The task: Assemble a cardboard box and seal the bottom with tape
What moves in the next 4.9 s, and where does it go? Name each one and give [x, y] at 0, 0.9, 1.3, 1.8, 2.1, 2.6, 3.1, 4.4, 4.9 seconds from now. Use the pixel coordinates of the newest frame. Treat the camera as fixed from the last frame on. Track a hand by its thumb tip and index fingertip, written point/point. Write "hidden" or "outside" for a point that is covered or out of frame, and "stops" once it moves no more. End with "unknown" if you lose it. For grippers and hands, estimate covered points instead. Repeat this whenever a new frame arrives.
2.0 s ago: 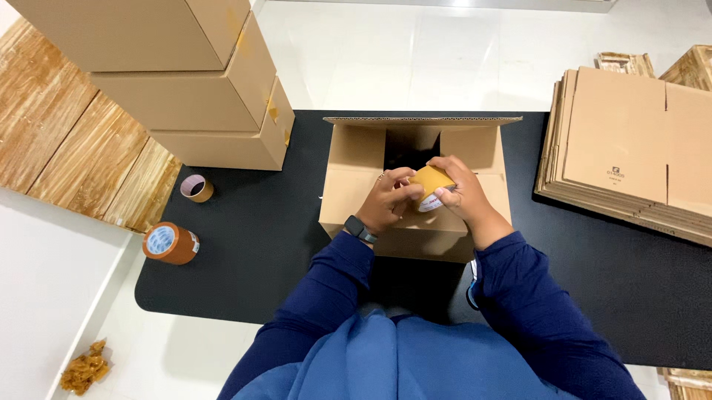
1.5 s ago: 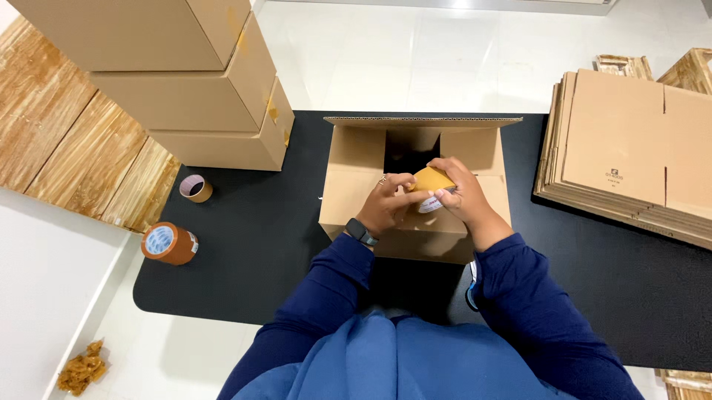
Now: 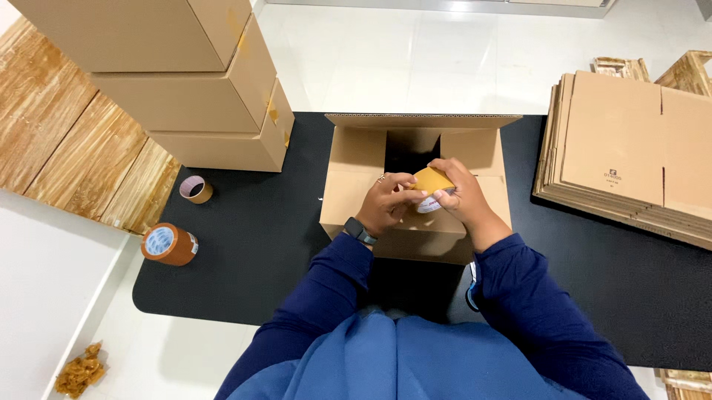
left hand: [416, 197]/[424, 196] [415, 193]/[423, 195] [414, 196]/[424, 197] [415, 194]/[424, 199] [420, 196]/[424, 202] [426, 195]/[427, 196] [408, 198]/[414, 202] [415, 175]/[410, 172] [398, 173]/[398, 174]
right hand: [430, 194]/[429, 161] [429, 194]/[427, 163] [430, 194]/[428, 163] [431, 195]/[429, 161] [431, 199]/[428, 166] [430, 196]/[427, 164] [432, 200]/[427, 167] [417, 203]/[434, 169] [424, 196]/[440, 162]

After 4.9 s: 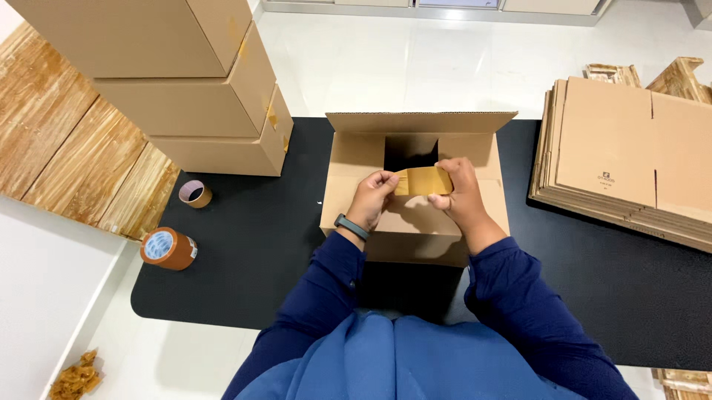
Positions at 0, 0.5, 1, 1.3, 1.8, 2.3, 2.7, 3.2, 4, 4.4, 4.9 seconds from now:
brown packing tape roll: [429, 181] [427, 179] [423, 185] [421, 184] [413, 183] [419, 173] [427, 160] [404, 171] [434, 177] [428, 181] [421, 184]
left hand: [397, 176]/[397, 176] [379, 173]/[379, 171] [368, 160]/[368, 166] [385, 180]/[366, 167] [368, 180]/[360, 171] [346, 169]/[349, 167] [408, 178]/[397, 169] [389, 173]/[384, 156] [413, 207]/[397, 162] [404, 183]/[390, 163] [378, 184]/[370, 158]
right hand: [423, 198]/[438, 164] [431, 190]/[445, 159] [422, 201]/[433, 168] [421, 203]/[430, 170] [424, 197]/[430, 168] [425, 192]/[438, 158] [420, 190]/[427, 172] [436, 192]/[434, 180] [440, 174]/[454, 160] [441, 177]/[445, 165] [438, 199]/[438, 174]

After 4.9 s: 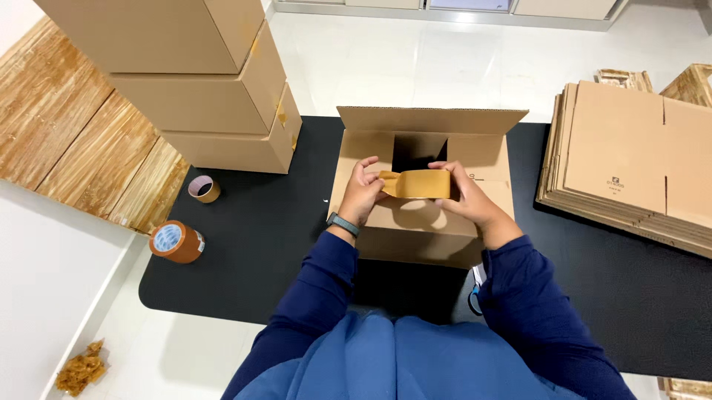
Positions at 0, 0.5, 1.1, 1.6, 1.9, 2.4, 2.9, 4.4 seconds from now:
brown packing tape roll: [426, 184] [442, 184] [472, 179] [470, 183] [458, 178] [444, 175] [432, 177] [443, 177]
left hand: [383, 184]/[376, 158] [381, 175]/[365, 154] [366, 172]/[350, 151] [349, 172]/[326, 139] [333, 177]/[307, 145] [325, 170]/[291, 145] [330, 173]/[287, 155] [352, 180]/[312, 139]
right hand: [443, 199]/[443, 175] [450, 188]/[457, 187] [450, 209]/[468, 193] [453, 201]/[466, 199] [455, 218]/[464, 195] [432, 186]/[443, 178] [417, 189]/[423, 179] [428, 193]/[438, 187]

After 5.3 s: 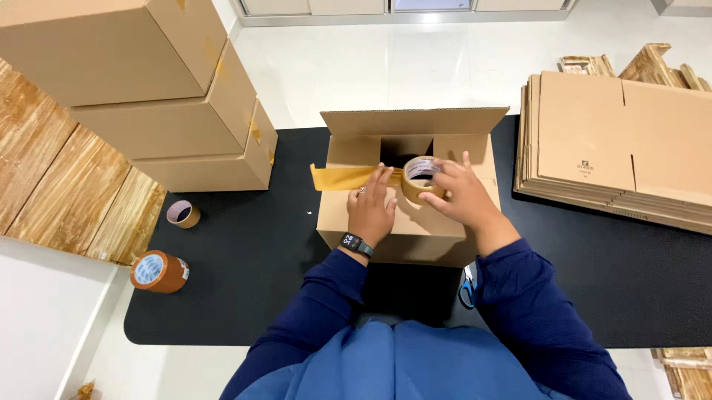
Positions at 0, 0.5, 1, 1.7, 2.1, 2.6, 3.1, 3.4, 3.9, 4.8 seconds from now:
brown packing tape roll: [424, 179] [419, 181] [417, 186] [438, 191] [472, 183] [504, 189] [517, 204] [516, 202] [512, 198] [501, 196]
open cardboard box: [411, 191] [404, 192] [409, 192] [410, 198] [412, 197] [411, 199] [411, 199] [410, 198] [402, 194] [391, 195]
left hand: [394, 201]/[391, 167] [364, 191]/[353, 161] [347, 195]/[320, 178] [347, 197]/[321, 180] [346, 199]/[322, 180] [347, 199]/[323, 181] [347, 198]/[325, 180] [347, 197]/[325, 179] [342, 196]/[317, 181] [329, 195]/[307, 180]
right hand: [421, 196]/[435, 189] [415, 206]/[425, 197] [412, 211]/[424, 200] [434, 223]/[451, 200] [457, 204]/[487, 198] [486, 195]/[515, 196] [483, 194]/[503, 190] [484, 193]/[507, 196] [501, 215]/[522, 195] [497, 202]/[511, 174]

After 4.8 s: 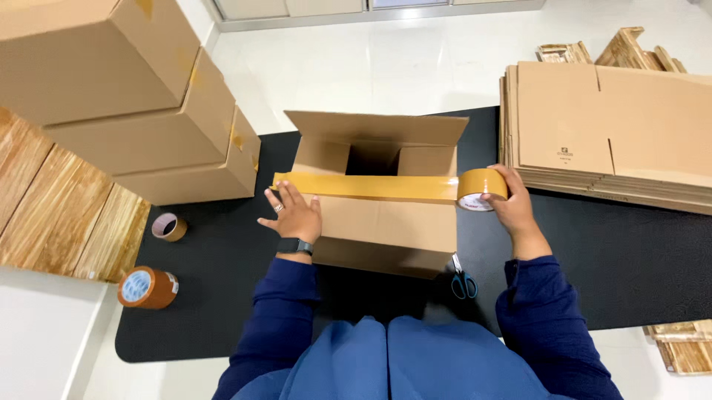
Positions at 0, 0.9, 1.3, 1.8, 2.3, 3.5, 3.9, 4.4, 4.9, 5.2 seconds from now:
brown packing tape roll: [482, 189] [510, 183] [507, 190] [505, 196] [507, 196] [516, 206] [526, 205] [523, 205] [524, 200] [526, 194]
left hand: [312, 199]/[288, 185] [453, 175]/[450, 153] [468, 194]/[479, 172] [472, 196]/[470, 168] [502, 172]/[495, 167] [513, 197]/[525, 175] [503, 200]/[512, 180] [493, 204]/[520, 189] [492, 207]/[517, 201] [492, 210]/[526, 199]
right hand: [477, 195]/[490, 167] [506, 189]/[521, 161] [500, 197]/[514, 167] [501, 203]/[516, 173] [501, 200]/[520, 171] [500, 219]/[513, 192] [511, 218]/[524, 191] [512, 221]/[532, 192] [518, 220]/[536, 182] [516, 218]/[537, 183]

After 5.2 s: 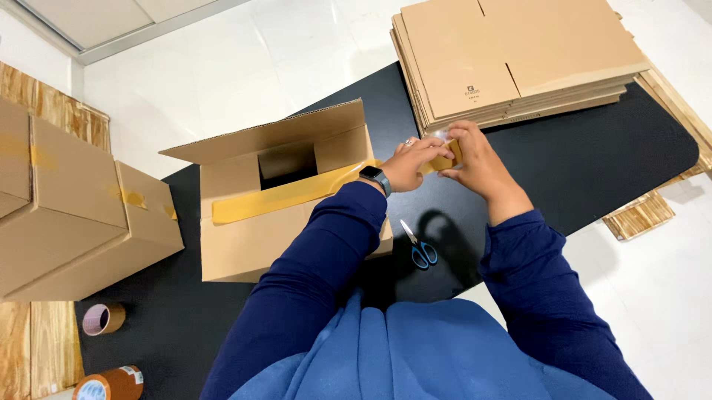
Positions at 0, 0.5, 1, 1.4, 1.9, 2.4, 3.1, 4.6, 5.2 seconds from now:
brown packing tape roll: [443, 152] [450, 140] [454, 139] [452, 142] [451, 143] [450, 144] [449, 141] [426, 206] [428, 222]
blue-handled scissors: [419, 247] [416, 242] [414, 237] [451, 211] [450, 194] [448, 192] [418, 236] [425, 247] [425, 247]
left hand: [419, 177]/[445, 156] [417, 171]/[452, 147] [416, 171]/[454, 146] [417, 170]/[453, 146] [417, 170]/[453, 145] [420, 171]/[454, 146] [414, 171]/[450, 146] [429, 154]/[437, 140] [257, 190]/[250, 167]
right hand: [442, 179]/[448, 141] [413, 238]/[420, 228] [423, 247]/[423, 240] [453, 224]/[448, 208] [448, 199]/[441, 195] [447, 198]/[442, 189] [421, 253]/[424, 230] [416, 224]/[439, 198] [415, 177]/[411, 171]

